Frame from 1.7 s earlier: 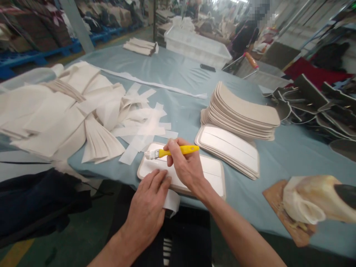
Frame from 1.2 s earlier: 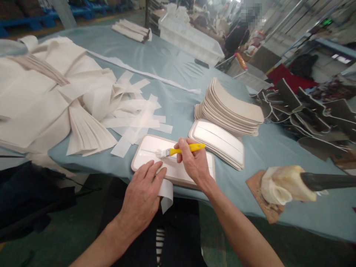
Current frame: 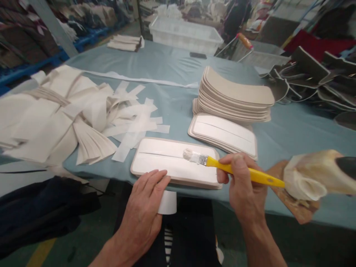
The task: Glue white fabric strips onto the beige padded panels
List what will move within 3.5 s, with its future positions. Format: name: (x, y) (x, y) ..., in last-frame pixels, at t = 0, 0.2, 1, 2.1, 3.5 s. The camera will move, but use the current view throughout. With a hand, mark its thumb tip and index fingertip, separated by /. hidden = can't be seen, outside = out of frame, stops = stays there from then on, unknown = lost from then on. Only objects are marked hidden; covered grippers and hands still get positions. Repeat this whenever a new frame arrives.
yellow-handled glue brush: (234, 169) (218, 172) (167, 168) (160, 143) (162, 141)
white fabric strip: (167, 202) (166, 201) (149, 184) (158, 179) (163, 176)
left hand: (154, 200)/(172, 179) (152, 200)/(169, 181) (144, 178)/(149, 156) (134, 169)/(130, 161) (133, 155)/(137, 149)
right hand: (238, 156)/(221, 165) (208, 167)/(196, 163) (147, 178)/(158, 177) (152, 152)/(155, 152) (155, 152)/(156, 148)

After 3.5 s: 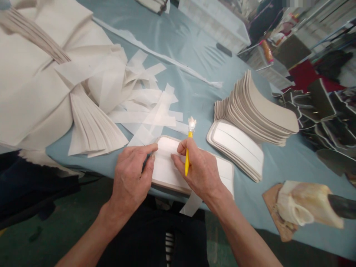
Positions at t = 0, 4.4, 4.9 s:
yellow-handled glue brush: (189, 146) (257, 175) (242, 171)
white fabric strip: (190, 193) (194, 168) (185, 166)
right hand: (177, 156)/(179, 153) (243, 174)/(238, 177) (230, 174)/(232, 174)

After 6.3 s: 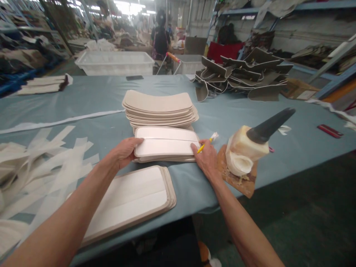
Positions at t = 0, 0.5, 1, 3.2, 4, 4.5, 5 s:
yellow-handled glue brush: (206, 144) (219, 150) (181, 185) (141, 197) (104, 211) (49, 170) (31, 183)
beige padded panel with white face: (166, 142) (162, 144) (112, 199) (99, 215) stops
white fabric strip: hidden hidden hidden (55, 194) (8, 174) outside outside
left hand: (145, 141)/(143, 143) (125, 156)/(131, 148) (57, 219)/(65, 200) (65, 189)/(65, 185) (13, 177)/(26, 177) outside/(11, 176) unknown
right hand: (193, 145)/(200, 143) (207, 142)/(208, 144) (161, 187)/(173, 183) (120, 214)/(134, 209) (87, 229)/(94, 229) (15, 167)/(33, 167) outside/(24, 196)

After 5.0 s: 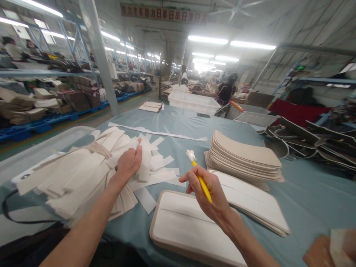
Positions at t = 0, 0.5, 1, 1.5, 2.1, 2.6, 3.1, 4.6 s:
yellow-handled glue brush: (200, 178) (211, 178) (227, 194) (213, 205) (214, 219) (247, 227) (238, 241) (231, 263)
white fabric strip: (148, 163) (153, 170) (181, 236) (186, 266) outside (215, 238) (217, 259) (203, 263)
right hand: (187, 171)/(184, 182) (197, 175)/(194, 178) (210, 199)/(211, 198) (197, 225)/(204, 217) (198, 239)/(206, 232) (228, 231)/(235, 232) (220, 252)/(228, 251) (212, 259)/outside

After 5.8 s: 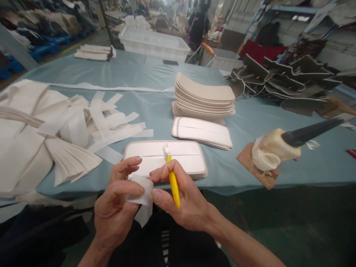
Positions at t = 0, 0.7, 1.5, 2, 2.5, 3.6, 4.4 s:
yellow-handled glue brush: (172, 177) (178, 157) (140, 147) stops
white fabric strip: (144, 193) (163, 174) (139, 164) (135, 164) (133, 166) (132, 164) (135, 162)
left hand: (143, 189)/(140, 197) (111, 196)/(115, 217) (120, 178)/(121, 173) (121, 176)/(123, 172) (121, 177)/(121, 173) (117, 173)/(117, 165) (124, 162)/(129, 160)
right hand: (151, 196)/(161, 182) (164, 163)/(175, 163) (135, 155)/(135, 156) (134, 155)/(134, 155) (134, 157)/(134, 155) (139, 155)/(133, 153) (139, 155)/(133, 152)

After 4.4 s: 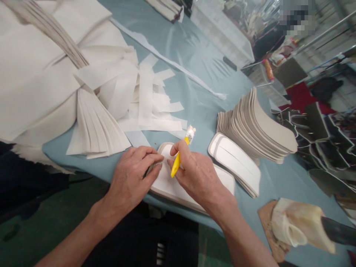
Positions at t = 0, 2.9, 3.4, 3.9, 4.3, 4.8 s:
yellow-handled glue brush: (182, 152) (252, 189) (248, 188) (249, 189) (272, 199) (240, 185)
white fabric strip: (169, 169) (233, 190) (225, 188) (216, 185) (222, 194) (222, 194)
right hand: (176, 161)/(172, 154) (239, 188)/(242, 188) (236, 187)/(238, 189) (237, 190)/(237, 189) (250, 197)/(249, 198) (226, 189)/(227, 191)

